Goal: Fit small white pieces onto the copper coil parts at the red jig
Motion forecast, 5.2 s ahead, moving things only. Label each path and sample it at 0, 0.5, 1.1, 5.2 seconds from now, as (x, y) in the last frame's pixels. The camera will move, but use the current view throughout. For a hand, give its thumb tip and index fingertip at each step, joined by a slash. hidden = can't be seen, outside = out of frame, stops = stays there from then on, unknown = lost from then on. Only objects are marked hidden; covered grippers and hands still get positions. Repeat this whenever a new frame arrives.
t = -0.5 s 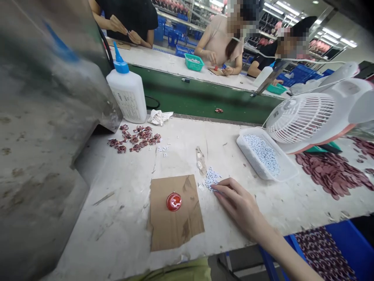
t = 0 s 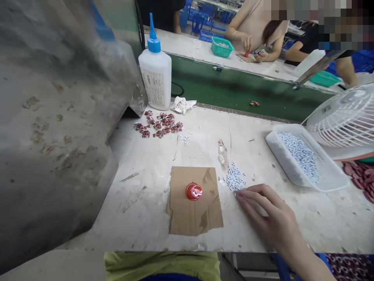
copper coil part: hidden (160, 230) (162, 226) (247, 113)
small white piece: (236, 193) (233, 202) (207, 196) hidden
right hand: (243, 198)/(238, 195) (243, 210)/(237, 204) (216, 198)/(212, 200) (233, 203)/(232, 202)

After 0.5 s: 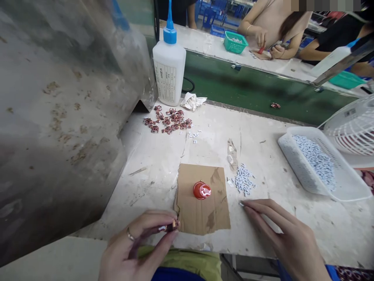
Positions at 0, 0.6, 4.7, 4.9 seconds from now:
copper coil part: (171, 226) (171, 222) (269, 110) (269, 110)
copper coil part: hidden hidden (154, 232) (160, 224)
small white piece: (241, 204) (217, 195) hidden hidden
left hand: (171, 230)/(170, 228) (176, 222)/(179, 218) (145, 239)/(148, 232) (159, 226)/(165, 213)
right hand: (252, 213)/(245, 206) (226, 198)/(221, 200) (242, 205)/(240, 204) (239, 203)/(237, 203)

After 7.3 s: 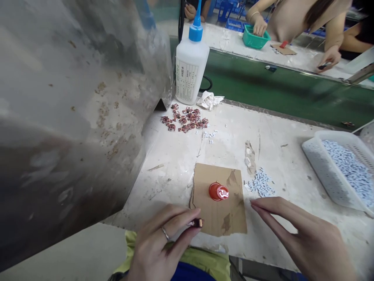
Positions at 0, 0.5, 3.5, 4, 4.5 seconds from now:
copper coil part: (196, 223) (197, 219) (320, 104) stops
small white piece: (251, 202) (229, 192) hidden hidden hidden
small white piece: hidden hidden (267, 199) (267, 207) (266, 205)
right hand: (261, 211)/(254, 207) (239, 197)/(231, 197) (276, 205)/(270, 202) (277, 217)/(273, 210) (274, 213)/(273, 211)

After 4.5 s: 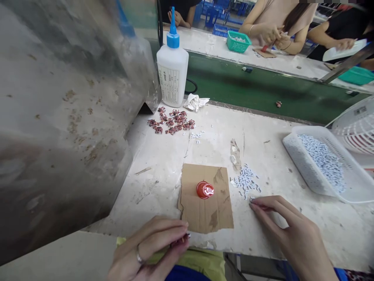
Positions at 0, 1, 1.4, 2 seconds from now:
copper coil part: (183, 237) (180, 221) (182, 222) (191, 223)
small white piece: (251, 200) (224, 194) (212, 190) (213, 207)
left hand: (179, 238)/(184, 235) (185, 224)/(184, 219) (186, 224)/(182, 221) (196, 226)/(194, 222)
right hand: (257, 207)/(257, 205) (234, 200)/(229, 199) (223, 192)/(215, 194) (224, 211)/(215, 212)

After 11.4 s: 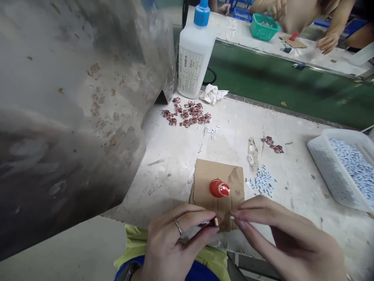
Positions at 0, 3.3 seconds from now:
right hand: (242, 220)/(237, 223) (268, 198)/(262, 196)

